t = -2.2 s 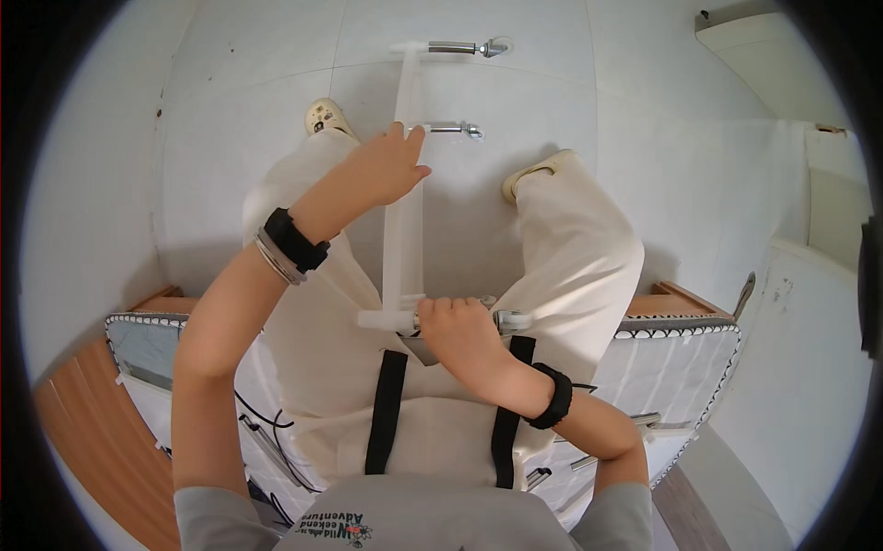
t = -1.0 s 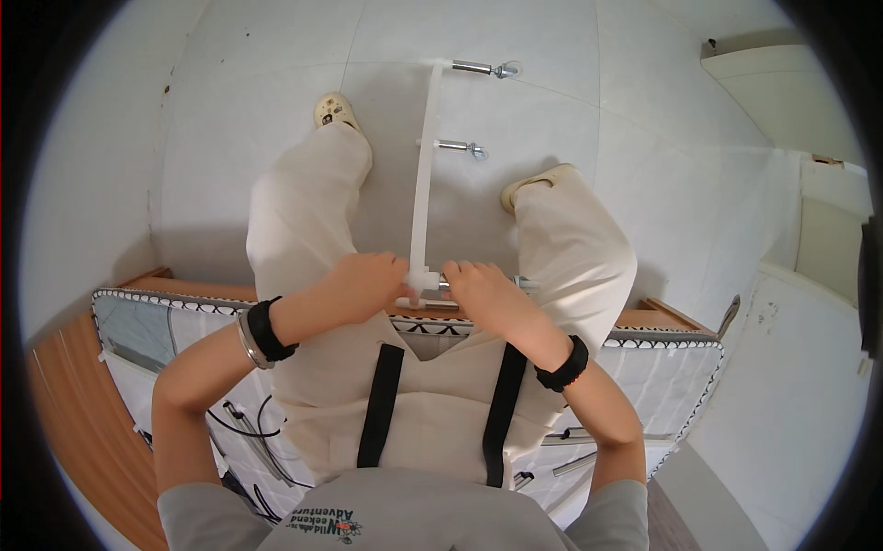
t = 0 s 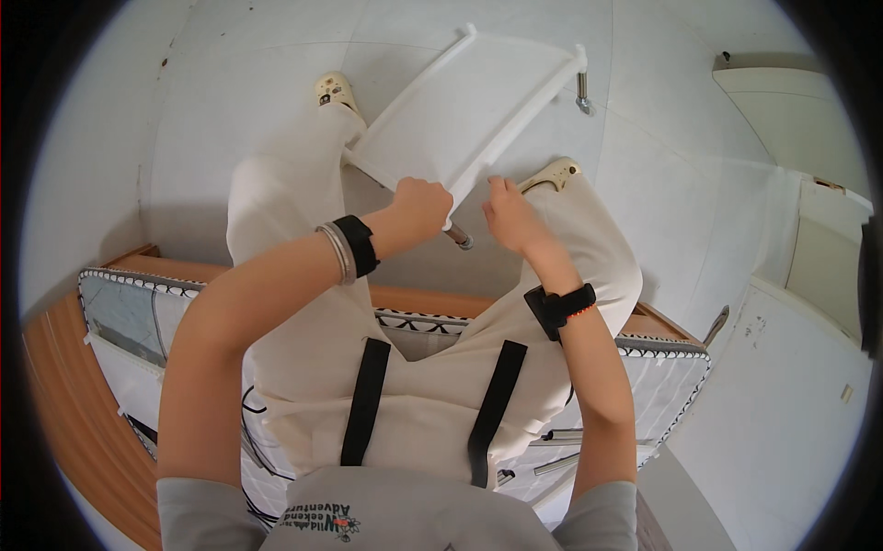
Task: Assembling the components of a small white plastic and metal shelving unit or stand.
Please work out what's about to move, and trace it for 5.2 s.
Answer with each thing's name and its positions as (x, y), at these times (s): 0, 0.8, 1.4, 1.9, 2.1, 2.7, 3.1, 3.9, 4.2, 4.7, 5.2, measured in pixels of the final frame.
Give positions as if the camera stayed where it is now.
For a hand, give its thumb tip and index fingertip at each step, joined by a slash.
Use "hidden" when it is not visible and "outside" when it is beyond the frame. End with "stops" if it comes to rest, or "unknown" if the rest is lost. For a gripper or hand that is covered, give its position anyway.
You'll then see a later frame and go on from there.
white plastic tray with caster legs: (462, 121) (493, 159) (535, 205) stops
white plastic shelf tray: hidden hidden (614, 479) (584, 477) (584, 472) (588, 483) (637, 501) (646, 197) (551, 138) (540, 117) (480, 136)
left hand: (445, 225)/(430, 211) (455, 242)/(453, 240) (329, 252)/(326, 252) (300, 241)/(335, 223) (282, 266)/(326, 241) (423, 316)/(430, 309) (434, 310)/(441, 300) (336, 292)/(345, 276) (334, 279)/(344, 256) (580, 296)/(643, 209) (459, 290)/(482, 240)
right hand: (486, 208)/(493, 191) (632, 325)/(631, 316) (618, 480)/(609, 481) (563, 473)/(559, 462) (558, 477)/(566, 468) (562, 493)/(565, 500) (608, 516)/(617, 520) (629, 222)/(647, 223) (495, 196)/(516, 193) (426, 225)/(450, 216) (423, 245)/(437, 230)

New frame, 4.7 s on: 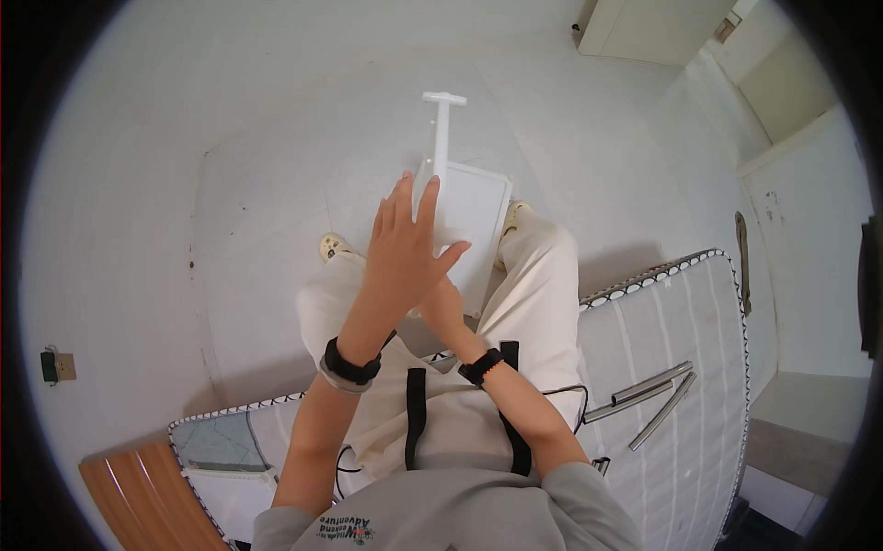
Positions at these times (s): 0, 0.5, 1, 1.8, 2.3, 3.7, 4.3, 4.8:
white plastic shelf tray: (437, 186) (403, 214) (398, 227) (400, 240) (408, 240) (417, 250) (412, 244) (408, 247)
shiny metal tube: (628, 402) (628, 402) (628, 402) (628, 402) (651, 396) (504, 301) (488, 294) (484, 300)
left hand: (458, 238)/(433, 182) (423, 286)/(417, 254) (398, 302)/(398, 268) (390, 303)/(389, 273) (400, 309)/(401, 280) (431, 247)/(405, 222) (420, 234)/(403, 240) (416, 235)/(401, 244)
right hand: (414, 285)/(427, 273) (421, 301)/(425, 287) (578, 306)/(581, 293) (642, 393)/(652, 400) (663, 385)/(673, 388) (506, 296)/(492, 273) (478, 296)/(479, 268) (469, 300)/(484, 281)

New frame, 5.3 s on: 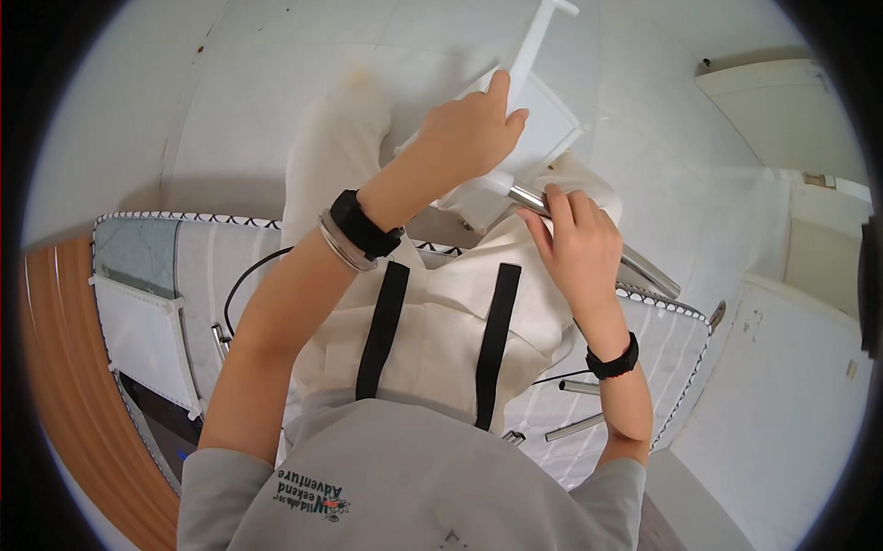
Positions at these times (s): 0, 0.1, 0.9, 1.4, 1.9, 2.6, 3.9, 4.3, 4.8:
white plastic shelf tray: (502, 117) (505, 118) (502, 119) (499, 118) (499, 120) (507, 93) (481, 152) (491, 156) (488, 169)
shiny metal tube: (596, 237) (598, 238) (596, 234) (600, 229) (589, 226) (593, 233) (554, 331) (565, 337) (560, 330)
shiny metal tube: (590, 388) (590, 388) (590, 388) (590, 388) (603, 389) (661, 364) (498, 332) (502, 341) (503, 324)
left hand: (516, 118)/(493, 100) (523, 118)/(499, 101) (523, 118)/(498, 108) (516, 117)/(499, 94) (519, 112)/(502, 90) (513, 121)/(492, 95) (540, 61)/(512, 33) (570, 48)/(546, 19) (554, 78)/(538, 52)
right hand: (525, 210)/(553, 197) (525, 211)/(554, 198) (521, 213)/(549, 202) (567, 228)/(586, 203) (634, 376)/(633, 381) (671, 351)/(673, 352) (487, 326)/(497, 320) (490, 335)/(500, 327) (492, 322)/(494, 312)

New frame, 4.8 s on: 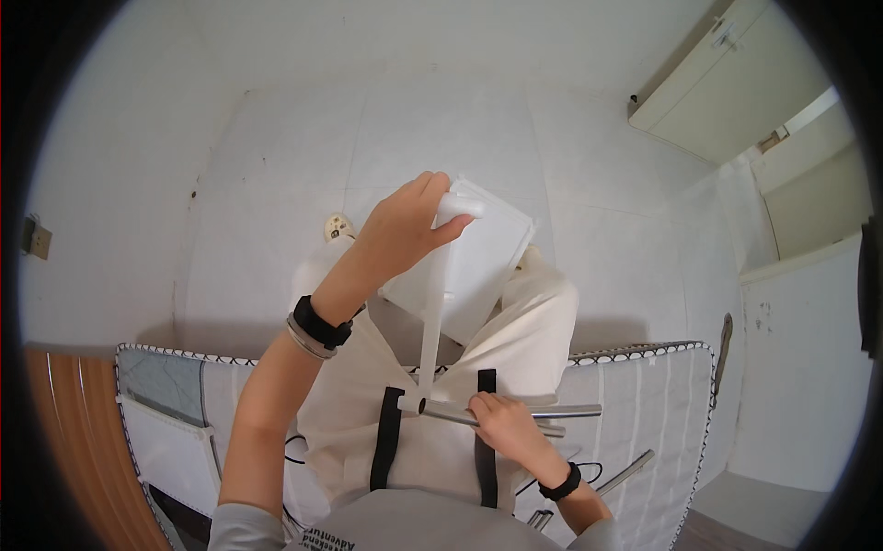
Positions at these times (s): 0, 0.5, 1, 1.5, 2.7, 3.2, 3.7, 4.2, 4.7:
white plastic shelf tray: (432, 306) (450, 325) (439, 317) (439, 319) (451, 312) (445, 308) (435, 326) (434, 316) (420, 261)
shiny metal tube: (524, 412) (525, 420) (524, 424) (524, 427) (529, 429) (526, 427) (526, 425) (525, 424) (563, 347)
shiny metal tube: (494, 420) (644, 374) (589, 279) (578, 275) (581, 277) (570, 273) (554, 263) (554, 259) (519, 193)
left hand: (462, 218)/(445, 200) (480, 236)/(468, 227) (459, 235)/(446, 237) (480, 227)/(456, 241) (500, 239)/(479, 253) (481, 236)/(466, 251) (464, 217)/(455, 224) (460, 224)/(455, 230) (394, 203)/(415, 188)
right hand: (480, 420)/(479, 411) (606, 376)/(619, 347) (539, 275)/(539, 242) (518, 276)/(524, 247) (516, 283)/(524, 255) (524, 434)/(530, 411) (479, 446)/(473, 430) (485, 436)/(487, 417) (531, 364)/(528, 350)

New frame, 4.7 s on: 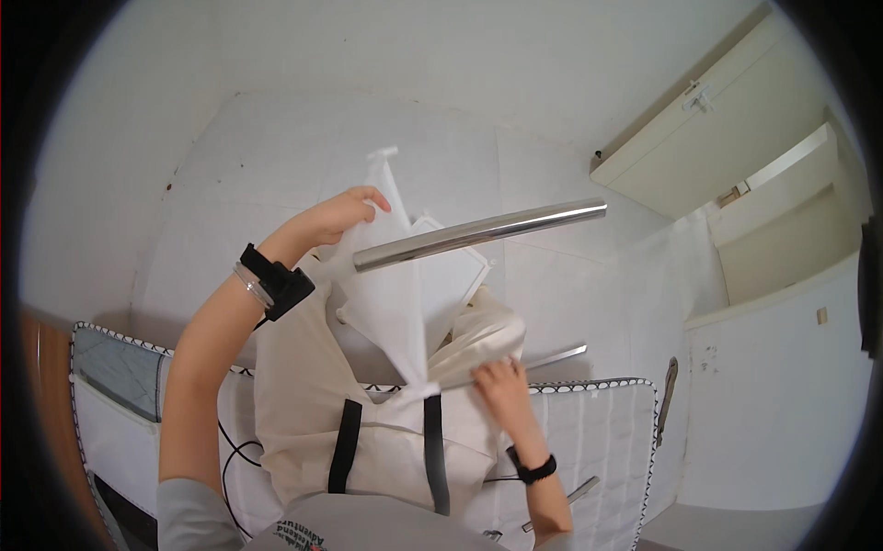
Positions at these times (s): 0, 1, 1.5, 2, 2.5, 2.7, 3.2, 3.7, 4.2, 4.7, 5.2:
white plastic shelf tray: (386, 282) (370, 234) (367, 267) (357, 292) (350, 284) (350, 254) (351, 219) (361, 242) (375, 257) (382, 219) (384, 229)
shiny metal tube: (510, 368) (453, 315) (456, 317) (452, 319) (442, 309) (435, 282) (398, 213) (407, 244) (421, 249) (426, 239) (416, 219)
shiny metal tube: (480, 230) (453, 331) (457, 339) (466, 359) (466, 354) (463, 341) (414, 284) (427, 306) (438, 311) (455, 281) (441, 308)
left hand: (371, 227)/(389, 216) (366, 279)/(379, 266) (364, 267)/(357, 231) (317, 198)/(302, 179) (305, 182)/(300, 174) (316, 144)/(312, 136) (367, 209)/(362, 196) (358, 226)/(361, 200) (364, 245)/(366, 217) (355, 242)/(359, 208) (370, 283)/(375, 253)
right hand: (480, 385)/(477, 371) (490, 315)/(486, 317) (491, 320)/(490, 321) (498, 336)/(499, 334) (499, 332)/(501, 327) (504, 326)/(501, 320) (537, 368)/(532, 364) (603, 441)/(601, 438) (572, 497)/(573, 501) (569, 490)/(575, 498) (569, 489)/(577, 496)

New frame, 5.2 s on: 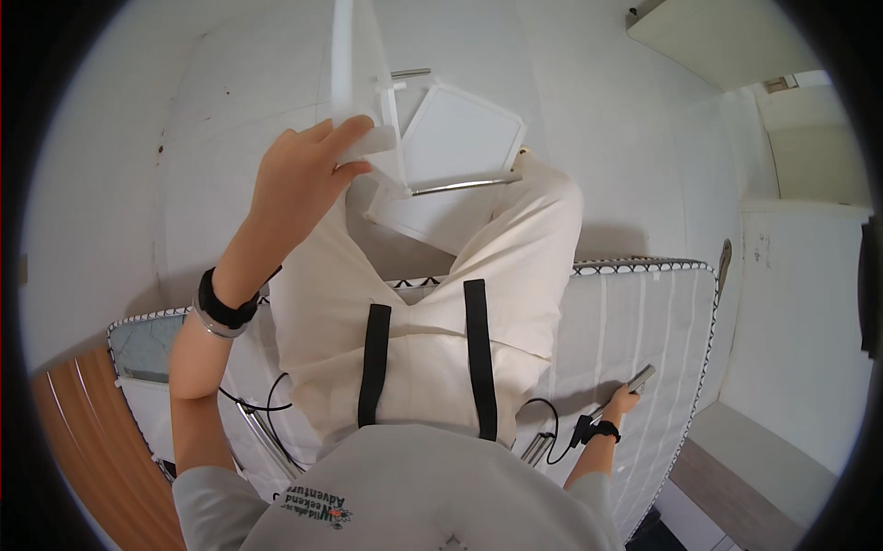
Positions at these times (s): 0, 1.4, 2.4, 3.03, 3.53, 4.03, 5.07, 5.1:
white plastic shelf tray: (366, 96) (391, 145) (394, 137) (394, 133) (399, 136) (393, 136) (391, 160) (396, 161)
shiny metal tube: (408, 73) (353, 39) (326, 34) (324, 28) (322, 33) (318, 34) hidden hidden
shiny metal tube: (466, 185) (441, 238) (417, 239) (418, 238) (417, 241) (425, 242) (438, 243) (442, 245)
shiny metal tube: (621, 395) (515, 239) (495, 235) (485, 230) (489, 234) (493, 232) (517, 220) (518, 220)
left hand: (363, 169)/(360, 130) (405, 235)/(406, 178) (408, 150)/(392, 141) (407, 147)/(389, 144) (415, 150)/(394, 148) (419, 152)/(401, 140) (401, 140)/(381, 123) (402, 140)/(378, 121)
right hand: (625, 383)/(631, 390) (489, 239)/(484, 203) (462, 238)/(478, 206) (452, 239)/(478, 221) (445, 235)/(471, 220) (442, 214)/(448, 221) (662, 273)/(670, 271) (683, 288)/(686, 290)

